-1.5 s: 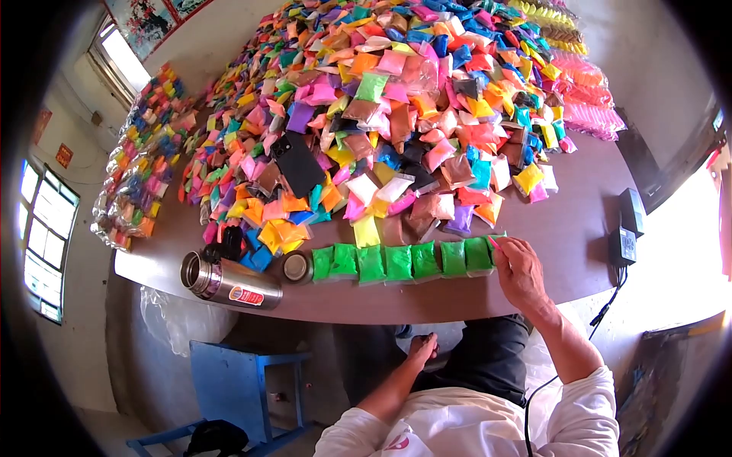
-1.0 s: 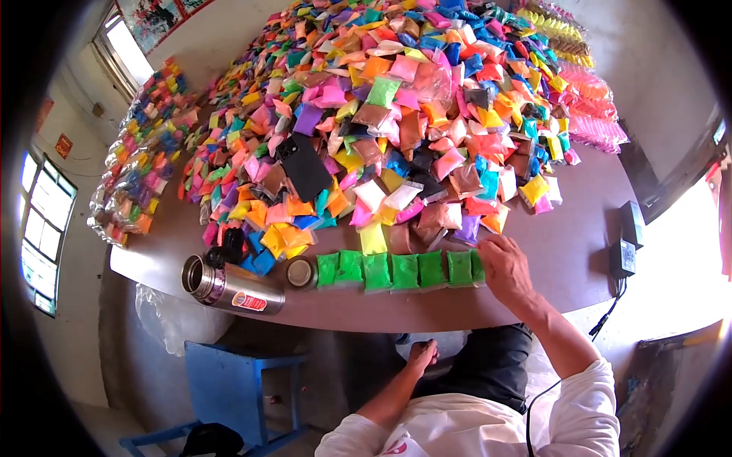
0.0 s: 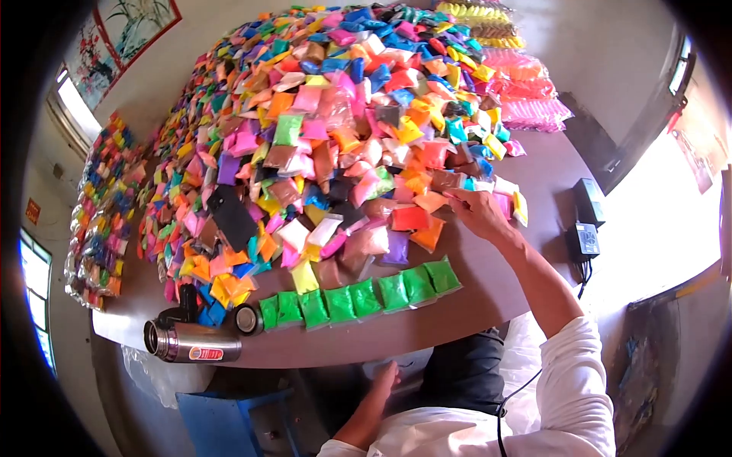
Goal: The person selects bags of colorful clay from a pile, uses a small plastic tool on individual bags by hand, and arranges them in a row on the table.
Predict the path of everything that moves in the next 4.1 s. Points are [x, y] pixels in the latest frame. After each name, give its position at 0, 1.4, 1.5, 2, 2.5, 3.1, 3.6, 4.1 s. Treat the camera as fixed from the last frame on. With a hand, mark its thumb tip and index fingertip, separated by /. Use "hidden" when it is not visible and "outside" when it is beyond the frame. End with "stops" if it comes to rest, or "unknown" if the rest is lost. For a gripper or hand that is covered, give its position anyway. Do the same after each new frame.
pink plastic tool: hidden hidden hidden hidden [473, 102] [507, 259] [502, 339] [513, 348]
green clay bag: hidden hidden hidden hidden [459, 101] [490, 276] [486, 356] [500, 360]
left hand: [394, 360]/[397, 368] [383, 367]/[383, 375] [383, 365]/[385, 374] [382, 365]/[385, 373] [386, 365]/[388, 373] [427, 356]/[424, 371] [467, 366]/[469, 383] [494, 368]/[483, 379]
right hand: [456, 201]/[451, 190] [466, 163]/[468, 166] [474, 143]/[476, 148] [458, 101]/[457, 99] [460, 104]/[458, 105] [494, 271]/[492, 267] [493, 354]/[489, 351] [508, 359]/[505, 356]

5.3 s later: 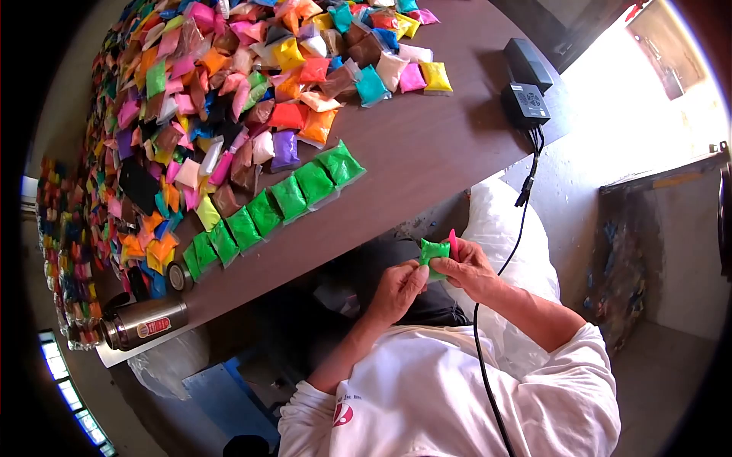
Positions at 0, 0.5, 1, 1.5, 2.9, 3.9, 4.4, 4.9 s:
pink plastic tool: [453, 243] [452, 242] [448, 241] [441, 240] [428, 243] [417, 241] [413, 244] [420, 240]
green clay bag: [433, 257] [433, 257] [428, 258] [426, 264] [413, 261] [396, 259] [403, 264] [408, 263]
left hand: [426, 270]/[424, 284] [423, 271]/[423, 285] [415, 269]/[420, 288] [405, 267]/[419, 288] [396, 274]/[409, 298] [382, 268]/[407, 290] [389, 272]/[406, 294] [396, 276]/[407, 297]
right hand: [437, 261]/[434, 257] [432, 253]/[428, 259] [441, 248]/[425, 257] [416, 267]/[420, 260] [420, 260]/[419, 266] [405, 260]/[404, 262] [399, 262]/[397, 269] [400, 258]/[399, 264]

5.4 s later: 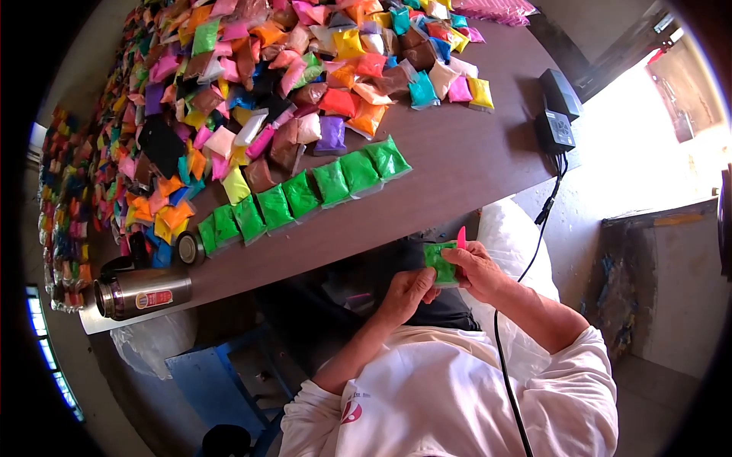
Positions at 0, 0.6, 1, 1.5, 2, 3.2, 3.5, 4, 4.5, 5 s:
pink plastic tool: [461, 239] [458, 240] [460, 239] [465, 241] [459, 134] hidden hidden hidden hidden hidden
green clay bag: [440, 262] [442, 262] [443, 261] [446, 261] [440, 149] [414, 151] stops
left hand: [429, 271]/[434, 294] [428, 269]/[434, 291] [430, 271]/[433, 291] [431, 268]/[434, 293] [385, 264]/[387, 287] [356, 267]/[367, 267] [348, 264]/[359, 264] [351, 250]/[360, 251] [355, 244]/[364, 247] [352, 244]/[361, 247]
right hand: [448, 248]/[441, 261] [441, 257]/[438, 269] [442, 256]/[439, 271] [442, 266]/[444, 268] [444, 150]/[451, 147] [445, 55]/[461, 49] [392, 17]/[396, 8] [426, 23]/[427, 22] outside [425, 17]/[424, 16]

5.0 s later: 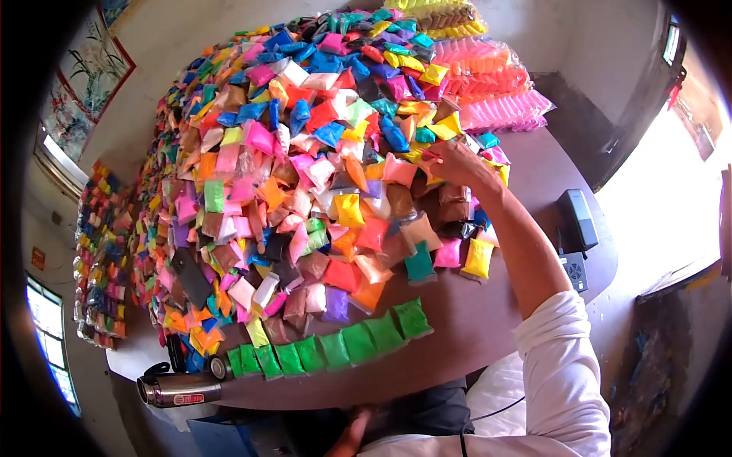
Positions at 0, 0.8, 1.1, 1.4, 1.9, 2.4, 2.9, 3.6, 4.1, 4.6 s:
pink plastic tool: hidden hidden hidden hidden hidden [446, 142] [526, 138] [480, 137] [502, 157] [530, 185]
green clay bag: hidden hidden hidden hidden hidden [426, 160] [504, 147] [459, 148] [373, 144] [493, 198]
left hand: [363, 377]/[373, 376] [363, 379]/[373, 378] [364, 378]/[372, 378] [365, 377]/[374, 377] [363, 382]/[371, 383] [360, 389]/[368, 389] [362, 395]/[369, 394] [364, 393]/[371, 393] [361, 403]/[367, 403] [371, 391]/[374, 390]
right hand: [427, 164]/[427, 157] [433, 159]/[437, 146] [449, 148]/[453, 137] [460, 141]/[466, 132] [441, 165]/[450, 159] [438, 155]/[447, 154] [518, 144]/[513, 157] [476, 143]/[472, 146] [391, 122]/[397, 125] [513, 191]/[509, 189]

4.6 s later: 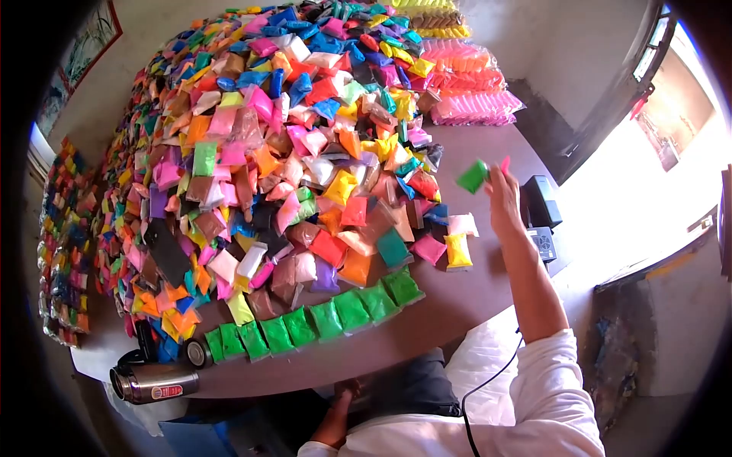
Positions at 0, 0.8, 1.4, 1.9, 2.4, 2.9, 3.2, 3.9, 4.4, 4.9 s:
pink plastic tool: [506, 166] [374, 120] [478, 153] [478, 217] [433, 353] [427, 363] [431, 365] [426, 367] [429, 370] [426, 373]
green clay bag: [472, 176] [461, 160] [452, 150] [445, 242] [412, 372] [410, 374] [418, 379] [412, 382] [416, 385] [409, 381]
left hand: [351, 372]/[353, 373] [343, 375]/[343, 376] [345, 381]/[345, 382] [361, 376]/[363, 383] [384, 385]/[394, 401] [395, 388]/[406, 403] [405, 396]/[413, 408] [400, 396]/[409, 410] [395, 391]/[406, 411] [393, 392]/[407, 409]
right hand: [492, 169]/[486, 169] [369, 126]/[372, 126] [472, 150]/[463, 155] [463, 221]/[452, 227] [422, 356]/[418, 364] [410, 375]/[409, 374] [412, 380]/[409, 378] [418, 385]/[402, 375] [413, 392]/[407, 381] [409, 381]/[408, 388]

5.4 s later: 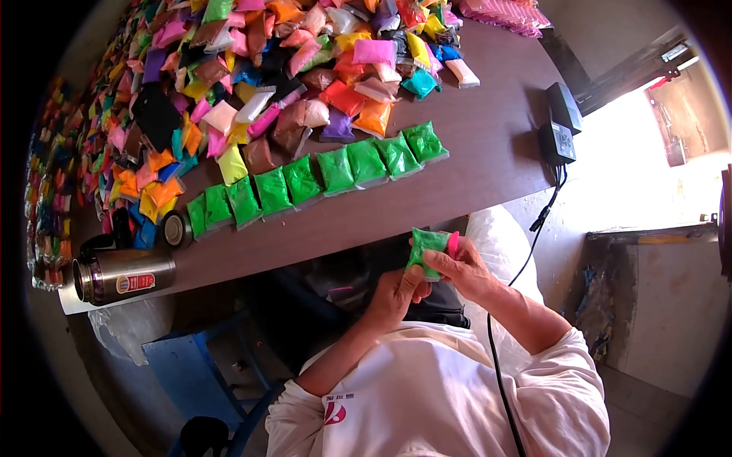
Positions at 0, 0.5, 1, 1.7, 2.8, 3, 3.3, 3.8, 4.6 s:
pink plastic tool: [453, 243] [449, 242] [446, 233] [443, 234] [439, 230] [439, 233] [438, 241] [447, 237] [455, 231]
right hand: [431, 253]/[426, 263] [425, 258]/[418, 268] [432, 245]/[426, 252] [427, 249]/[419, 258] [423, 242]/[421, 253] [428, 242]/[419, 252] [425, 254]/[419, 261] [428, 249]/[422, 261] [430, 244]/[427, 248]

